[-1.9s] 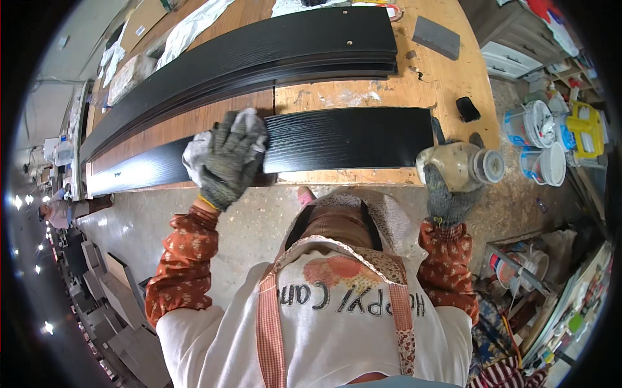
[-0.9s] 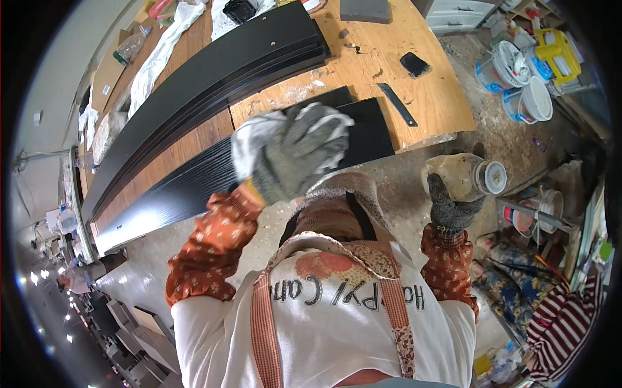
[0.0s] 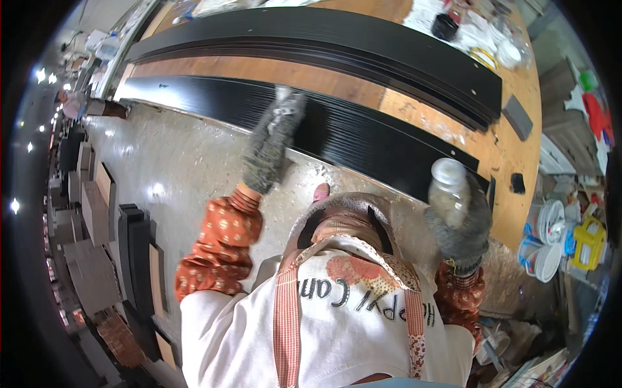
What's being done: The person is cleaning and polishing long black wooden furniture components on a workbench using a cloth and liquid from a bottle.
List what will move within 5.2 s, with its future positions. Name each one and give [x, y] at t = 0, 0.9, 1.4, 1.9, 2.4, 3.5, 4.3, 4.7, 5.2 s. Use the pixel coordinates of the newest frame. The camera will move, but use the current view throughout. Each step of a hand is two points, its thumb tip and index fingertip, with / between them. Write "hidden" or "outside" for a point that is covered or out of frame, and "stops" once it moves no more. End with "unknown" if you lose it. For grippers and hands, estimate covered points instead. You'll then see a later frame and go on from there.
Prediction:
white-grey wiping cloth: [284, 109] [258, 110] [208, 105] [194, 106] [155, 103] [150, 98] [132, 85] [153, 84] [181, 88]
clear plastic bottle with white cap: [449, 194] [350, 125] [343, 133] [328, 123] [208, 99] [161, 87] [146, 85] [224, 96] [238, 104]
left hand: [288, 127]/[283, 103] [291, 103]/[296, 77] [237, 96]/[245, 75] [216, 100]/[222, 82] [178, 97]/[179, 78] [141, 89]/[151, 83] [134, 89]/[133, 75] [163, 86]/[165, 72] [202, 96]/[209, 76]
right hand: [426, 208]/[457, 175] [324, 126]/[368, 107] [315, 126]/[377, 117] [304, 121]/[356, 105] [197, 99]/[225, 80] [163, 99]/[163, 72] [146, 98]/[148, 74] [216, 92]/[240, 84] [226, 100]/[252, 92]

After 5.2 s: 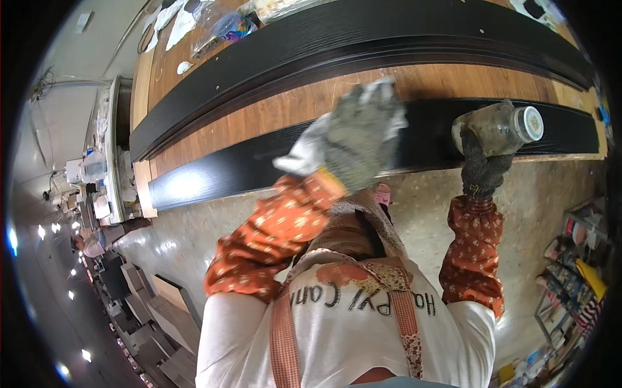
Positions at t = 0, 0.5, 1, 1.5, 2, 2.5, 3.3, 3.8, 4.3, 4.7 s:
white-grey wiping cloth: [326, 138] [355, 121] [206, 168] [214, 177] [247, 174] [228, 177] [228, 187] [203, 214] [202, 209] [215, 174]
clear plastic bottle with white cap: [496, 130] [490, 132] [495, 128] [505, 127] [511, 125] [524, 121] [276, 143] [210, 204] [214, 202] [319, 119]
left hand: [383, 135]/[388, 99] [435, 123]/[441, 92] [225, 153]/[220, 138] [231, 166]/[220, 148] [265, 170]/[252, 145] [246, 162]/[240, 142] [222, 193]/[206, 178] [199, 217]/[198, 190] [208, 218]/[192, 201] [229, 164]/[204, 146]
right hand: [459, 128]/[503, 111] [455, 131]/[497, 113] [459, 126]/[502, 114] [478, 125]/[513, 118] [488, 121]/[517, 116] [507, 114]/[522, 112] [281, 162]/[268, 118] [228, 215]/[202, 184] [232, 212]/[214, 180] [297, 138]/[316, 93]

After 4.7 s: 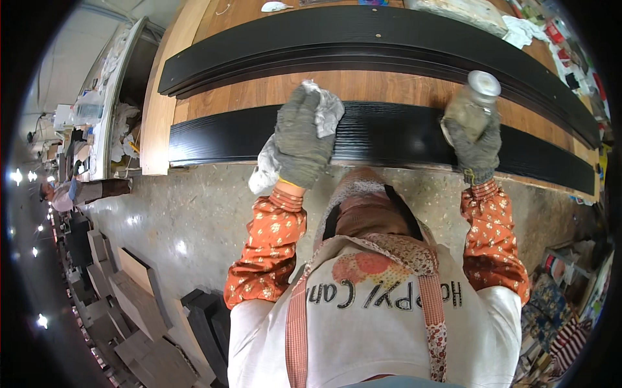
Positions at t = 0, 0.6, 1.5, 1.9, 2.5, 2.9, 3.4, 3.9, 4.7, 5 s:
white-grey wiping cloth: [306, 126] [292, 145] [241, 141] [222, 155] [283, 160] [391, 153] [332, 138] [323, 164] [317, 159] [245, 166]
clear plastic bottle with white cap: [469, 110] [481, 126] [494, 127] [491, 121] [470, 113] [465, 113] [467, 109] [469, 111] [468, 117] [477, 116]
left hand: [326, 120]/[308, 88] [335, 122]/[331, 103] [270, 129]/[256, 118] [236, 158]/[220, 141] [302, 171]/[288, 146] [381, 186]/[381, 155] [347, 151]/[316, 131] [338, 150]/[313, 121] [319, 185]/[309, 151] [263, 168]/[250, 144]
right hand: [443, 117]/[471, 89] [454, 132]/[485, 112] [471, 129]/[503, 115] [461, 122]/[495, 107] [441, 122]/[476, 95] [435, 122]/[462, 95] [436, 116]/[459, 91] [436, 124]/[466, 96] [433, 124]/[456, 101] [445, 122]/[477, 101]

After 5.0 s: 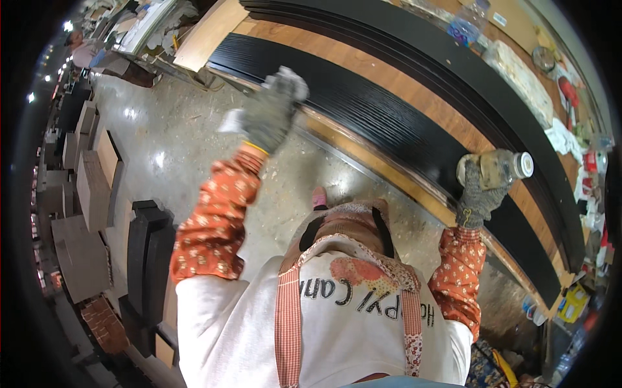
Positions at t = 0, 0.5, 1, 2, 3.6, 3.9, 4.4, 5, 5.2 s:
white-grey wiping cloth: [277, 95] [302, 139] [273, 159] [267, 94] [233, 83] [256, 91] [248, 86] [256, 81] [340, 99]
clear plastic bottle with white cap: [494, 169] [404, 149] [311, 168] [428, 85] [462, 151] [493, 169] [506, 179] [497, 180] [497, 178]
left hand: [291, 106]/[294, 79] [284, 123]/[303, 109] [272, 157]/[281, 121] [286, 106]/[286, 73] [251, 108]/[242, 74] [269, 101]/[274, 71] [278, 92]/[295, 74] [257, 43]/[250, 26] [338, 107]/[346, 72]
right hand: [466, 157]/[500, 158] [389, 178]/[409, 133] [308, 196]/[316, 160] [392, 109]/[437, 65] [432, 149]/[450, 135] [466, 164]/[491, 147] [484, 174]/[506, 158] [470, 178]/[496, 163] [471, 175]/[494, 160]

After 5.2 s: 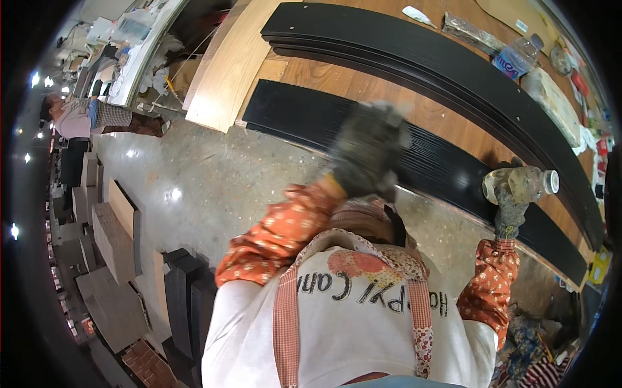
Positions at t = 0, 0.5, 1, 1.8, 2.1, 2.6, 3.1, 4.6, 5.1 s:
white-grey wiping cloth: [381, 141] [327, 143] [291, 129] [310, 143] [318, 127] [372, 73] [335, 115] [302, 94] [319, 109]
clear plastic bottle with white cap: [519, 184] [515, 185] [520, 185] [352, 167] [346, 174] [479, 118] [527, 190] [532, 183] [477, 139]
left hand: [379, 148]/[382, 113] [331, 91]/[322, 71] [284, 90]/[279, 69] [304, 127]/[322, 108] [306, 139]/[314, 106] [398, 92]/[399, 61] [385, 99]/[382, 82] [305, 109]/[312, 81] [319, 119]/[333, 91]
right hand: [498, 186]/[515, 167] [489, 182]/[510, 163] [497, 180]/[520, 164] [367, 194]/[366, 156] [355, 171]/[335, 153] [452, 147]/[482, 104] [503, 183]/[536, 173] [517, 174]/[534, 173] [441, 144]/[472, 121]

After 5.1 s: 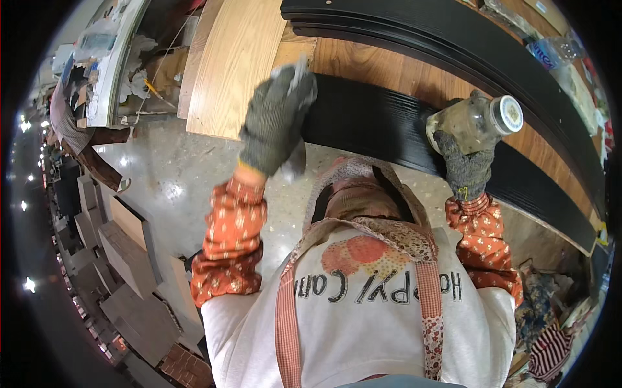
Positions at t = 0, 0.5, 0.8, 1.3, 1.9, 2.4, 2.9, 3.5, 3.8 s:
white-grey wiping cloth: [296, 107] [303, 86] [310, 132] [315, 133] [261, 134] [285, 163] [294, 176] [314, 100] [326, 106]
clear plastic bottle with white cap: [472, 125] [462, 116] [459, 116] [463, 114] [467, 117] [376, 150] [348, 193] [461, 115] [490, 126]
left hand: [299, 117]/[309, 85] [313, 109]/[315, 70] [310, 151]/[312, 116] [327, 116]/[321, 89] [263, 139]/[248, 118] [250, 168]/[259, 145] [295, 192]/[287, 160] [297, 118]/[317, 83] [305, 118]/[332, 86]
right hand: [432, 133]/[465, 105] [417, 132]/[454, 101] [416, 133]/[453, 99] [422, 129]/[458, 100] [428, 128]/[465, 97] [375, 188]/[373, 139] [364, 222]/[352, 188] [436, 147]/[462, 94] [467, 138]/[489, 115]

